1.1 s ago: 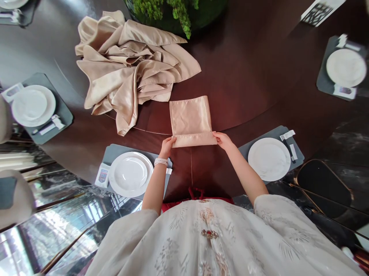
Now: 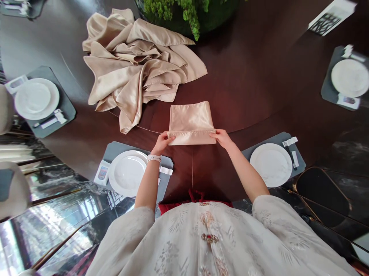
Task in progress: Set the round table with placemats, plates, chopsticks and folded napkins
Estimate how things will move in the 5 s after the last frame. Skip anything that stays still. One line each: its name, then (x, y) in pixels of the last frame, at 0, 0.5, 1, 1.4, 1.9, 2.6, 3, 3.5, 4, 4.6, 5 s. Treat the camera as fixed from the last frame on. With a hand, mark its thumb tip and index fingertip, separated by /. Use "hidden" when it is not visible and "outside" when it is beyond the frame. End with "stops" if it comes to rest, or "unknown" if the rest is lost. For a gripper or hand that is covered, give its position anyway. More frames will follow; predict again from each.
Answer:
beige satin napkin: (191, 125) (199, 125) (198, 124) (197, 122) (197, 121) (209, 120) (206, 114) (202, 122) (202, 121) (197, 125) (196, 124)
left hand: (176, 137)/(175, 135) (182, 129)/(177, 125) (181, 127)/(178, 128) (181, 124)/(179, 122) (191, 133)/(188, 126) (202, 126)/(203, 118) (203, 127)/(203, 117) (202, 129)/(194, 114) (205, 130)/(202, 118) (194, 125)/(195, 122) (197, 131)/(198, 128)
right hand: (208, 134)/(210, 134) (219, 129)/(221, 129) (218, 123)/(218, 126) (216, 118)/(215, 119) (214, 128)/(212, 124) (206, 100)/(206, 100) (201, 101)/(204, 103) (199, 135)/(195, 129) (203, 140)/(202, 126) (200, 125)/(200, 128) (203, 118)/(200, 115)

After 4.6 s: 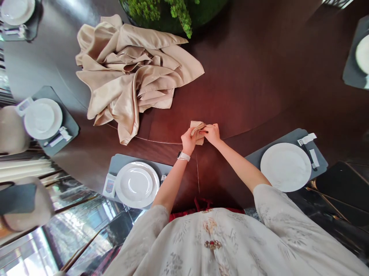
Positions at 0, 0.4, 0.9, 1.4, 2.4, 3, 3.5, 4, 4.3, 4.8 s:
beige satin napkin: (198, 131) (198, 130) (198, 130) (212, 135) (296, 174) (290, 162) (292, 165) (292, 168) (287, 167) (285, 170)
left hand: (194, 132)/(196, 128) (199, 137)/(200, 133) (201, 132)/(200, 127) (217, 145)/(211, 135) (331, 197)/(316, 180) (319, 183)/(309, 165) unknown
right hand: (202, 130)/(201, 133) (204, 123)/(201, 119) (196, 125)/(197, 120) (228, 141)/(222, 138) (330, 187)/(328, 189) (308, 167)/(306, 165) (346, 164)/(314, 162) (330, 177)/(320, 172) (299, 180)/(298, 177) (305, 198)/(302, 192)

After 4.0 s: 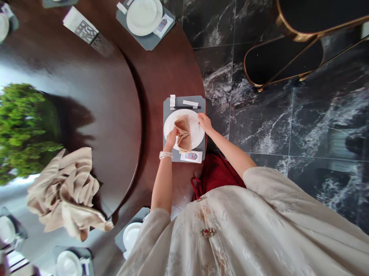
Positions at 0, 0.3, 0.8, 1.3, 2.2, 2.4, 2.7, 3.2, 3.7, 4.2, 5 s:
beige satin napkin: (183, 133) (183, 135) (182, 142) stops
beige satin napkin: hidden hidden hidden hidden (32, 226) outside outside (13, 240) outside outside (118, 180)
left hand: (177, 126)/(181, 130) (177, 129)/(181, 134) (156, 152)/(156, 148) (135, 192)/(121, 193) unknown
right hand: (197, 115)/(195, 116) (195, 133)/(194, 132) (190, 150)/(188, 147) (111, 184)/(109, 184) (18, 219)/(20, 213) outside outside outside outside outside (112, 149)/(115, 149)

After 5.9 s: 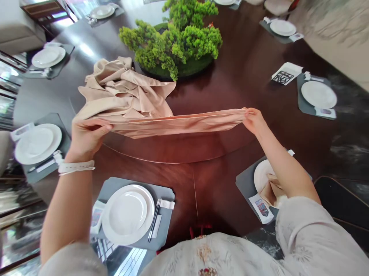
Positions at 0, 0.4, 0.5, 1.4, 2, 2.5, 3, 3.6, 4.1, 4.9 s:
beige satin napkin: (173, 124) (191, 121) (201, 109) (193, 131) (185, 136) (183, 148) (187, 149) (188, 151) (193, 155) (192, 148)
left hand: (116, 128)/(110, 125) (128, 98)/(120, 94) (143, 84)/(136, 77) (196, 168)/(198, 168) (178, 163)/(175, 164) (168, 165)/(169, 162) (174, 168)/(173, 171) (172, 168)/(170, 166) (177, 166)/(174, 162) (179, 153)/(178, 153)
right hand: (243, 114)/(246, 114) (259, 96)/(263, 99) (269, 86)/(273, 86) (203, 170)/(200, 169) (207, 154)/(212, 158) (210, 164)/(211, 162) (207, 161)/(210, 161) (206, 164)/(209, 160) (212, 162)/(216, 160) (209, 149)/(207, 149)

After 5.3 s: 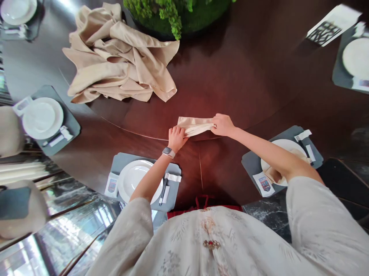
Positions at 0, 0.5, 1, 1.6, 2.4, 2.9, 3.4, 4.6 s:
beige satin napkin: (196, 126) (212, 118) (208, 121) (207, 121) (202, 123) (198, 121) (196, 128) (148, 234)
left hand: (190, 136)/(186, 134) (204, 128)/(205, 118) (207, 130)/(204, 119) (209, 128)/(204, 115) (198, 128)/(201, 121) (200, 127)/(201, 121) unknown
right hand: (212, 125)/(212, 125) (206, 96)/(207, 98) (201, 130)/(200, 132) (211, 132)/(207, 131) (209, 124)/(207, 125) (205, 114)/(204, 111) (196, 123)/(196, 119) (157, 242)/(160, 235)

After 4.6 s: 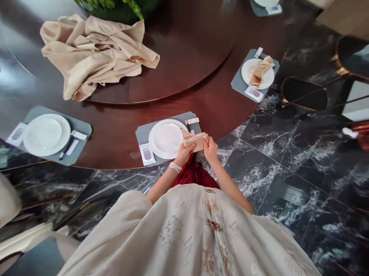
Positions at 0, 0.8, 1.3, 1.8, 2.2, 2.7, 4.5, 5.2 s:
beige satin napkin: (195, 141) (162, 140) (165, 141) (160, 140) stops
beige satin napkin: hidden hidden hidden hidden (111, 45) outside outside (85, 93)
dark wooden lazy Susan: (121, 34) (121, 34) (121, 34) (93, 16) (57, 1) outside outside outside
left hand: (196, 143)/(195, 136) (163, 141)/(165, 136) (165, 135)/(167, 140) (126, 111)/(121, 101) (110, 105)/(108, 97) (80, 84)/(79, 74) outside (38, 77)/(46, 81)
right hand: (204, 139)/(203, 141) (166, 134)/(167, 138) (187, 148)/(187, 147) (157, 142)/(157, 139) (119, 59)/(121, 59) outside outside (130, 93)/(133, 97)

